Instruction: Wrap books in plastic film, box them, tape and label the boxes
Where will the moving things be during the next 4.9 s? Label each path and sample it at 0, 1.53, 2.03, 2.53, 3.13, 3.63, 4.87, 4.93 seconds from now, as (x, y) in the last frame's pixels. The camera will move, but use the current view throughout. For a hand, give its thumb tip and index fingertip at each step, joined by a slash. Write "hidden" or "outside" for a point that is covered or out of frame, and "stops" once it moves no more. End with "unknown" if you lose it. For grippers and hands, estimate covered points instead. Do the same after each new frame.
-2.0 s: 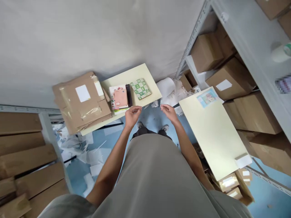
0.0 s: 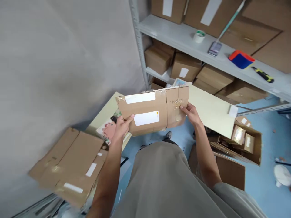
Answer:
small cardboard box: (153, 110) (217, 76) (221, 85) (226, 85) (221, 84) (221, 84) (216, 88) (217, 87)
left hand: (135, 116)/(133, 113) (194, 78)/(194, 86) (201, 85)/(196, 90) (205, 87)/(197, 89) (202, 87)/(195, 88) (201, 92)/(194, 84) (200, 89)/(196, 93) (200, 88)/(196, 93)

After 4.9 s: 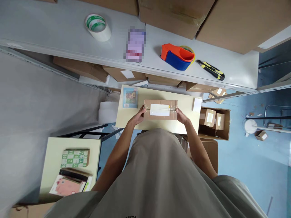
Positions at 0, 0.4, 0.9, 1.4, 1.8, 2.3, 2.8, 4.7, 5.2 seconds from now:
small cardboard box: (161, 110) (160, 109) (160, 112) (160, 112) (160, 112) (160, 112) (160, 112) (154, 112) (154, 111)
orange and blue tape dispenser: (178, 57) (178, 57) (178, 57) (177, 57) (172, 64) (156, 100) (149, 111) (148, 112) (148, 113)
left hand: (146, 108)/(149, 106) (145, 106)/(150, 106) (144, 106)/(143, 101) (168, 73)/(166, 62) (163, 87)/(161, 81) (152, 112)/(151, 111) (135, 117)/(133, 105) (143, 109)/(144, 112) (147, 108)/(147, 110)
right hand: (176, 108)/(170, 105) (176, 108)/(168, 108) (179, 110)/(178, 104) (173, 65)/(181, 55) (167, 75)/(172, 71) (150, 108)/(153, 101) (147, 122)/(155, 113) (140, 115)/(159, 116) (141, 115)/(157, 117)

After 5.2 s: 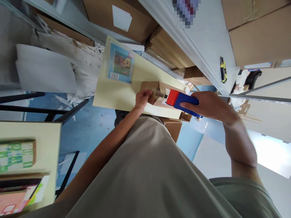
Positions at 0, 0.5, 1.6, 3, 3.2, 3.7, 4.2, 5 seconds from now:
small cardboard box: (160, 94) (160, 95) (165, 99) (171, 103) (174, 104) (179, 104) (170, 102) (161, 103)
orange and blue tape dispenser: (184, 102) (182, 101) (182, 102) (187, 110) (186, 109) (190, 109) (198, 111) (175, 109)
left hand: (154, 90)/(151, 92) (151, 94)/(149, 87) (156, 100)/(162, 92) (159, 104)/(158, 94) (161, 105)/(162, 95) (165, 109)/(173, 94) (157, 112)/(162, 95) (147, 111)/(153, 96)
right hand: (178, 104)/(189, 107) (178, 103)/(191, 108) (178, 104)/(190, 109) (184, 111)/(190, 114) (184, 110)/(189, 114) (190, 110)/(193, 112) (194, 112)/(195, 112) (174, 111)/(173, 111)

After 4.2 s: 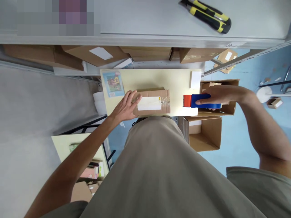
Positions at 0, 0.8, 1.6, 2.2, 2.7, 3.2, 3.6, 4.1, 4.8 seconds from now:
small cardboard box: (151, 102) (151, 104) (141, 115) (146, 107) (148, 104) (148, 93) (149, 88) (148, 90) (151, 93)
orange and blue tape dispenser: (201, 101) (178, 104) outside (136, 3) stops
left hand: (142, 116)/(142, 97) (141, 115)/(141, 99) (144, 49)/outside (129, 101)/(128, 97) (139, 106)/(136, 110) (133, 106)/(133, 101) (136, 104)/(138, 101) (130, 85)/(133, 85) (133, 102)/(132, 97)
right hand: (188, 105)/(199, 104) (174, 108)/(174, 108) (132, 5)/outside (160, 91)/(168, 79) (161, 104)/(163, 104) (167, 103)/(166, 100) (171, 103)/(165, 101) (169, 88)/(167, 87) (175, 91)/(172, 95)

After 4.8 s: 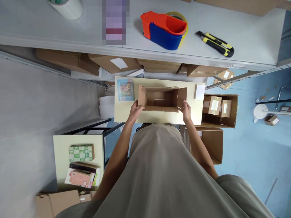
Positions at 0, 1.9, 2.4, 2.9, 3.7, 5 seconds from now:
small cardboard box: (162, 99) (161, 98) (161, 98) (161, 98) (160, 98) (157, 96)
blue books wrapped in plastic film: (126, 90) (115, 86) (156, 81) (165, 99) (158, 99) (158, 99)
left hand: (144, 107)/(143, 102) (101, 88)/(114, 91) (140, 86)/(138, 84) (158, 97)/(158, 97) (149, 104)/(146, 93) (171, 90)/(172, 91)
right hand: (183, 99)/(180, 103) (112, 91)/(116, 89) (165, 97)/(168, 92) (173, 101)/(169, 94) (178, 95)/(176, 88) (175, 94)/(171, 94)

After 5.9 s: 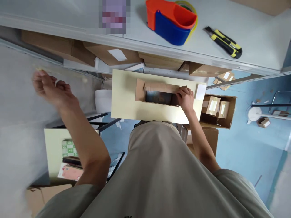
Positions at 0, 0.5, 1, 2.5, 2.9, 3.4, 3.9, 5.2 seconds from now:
small cardboard box: (159, 93) (162, 94) (161, 95) (160, 94) (161, 94) (157, 100) (154, 103) (154, 103)
orange and blue tape dispenser: (171, 21) (171, 21) (171, 21) (171, 21) (171, 21) (171, 21) (171, 21) (146, 103)
right hand: (177, 93)/(174, 94) (175, 97)/(173, 96) (177, 102)/(179, 99) (173, 88)/(173, 88) (174, 98)/(174, 92) (170, 103)/(170, 98) (170, 51)/(176, 31) (143, 114)/(150, 106)

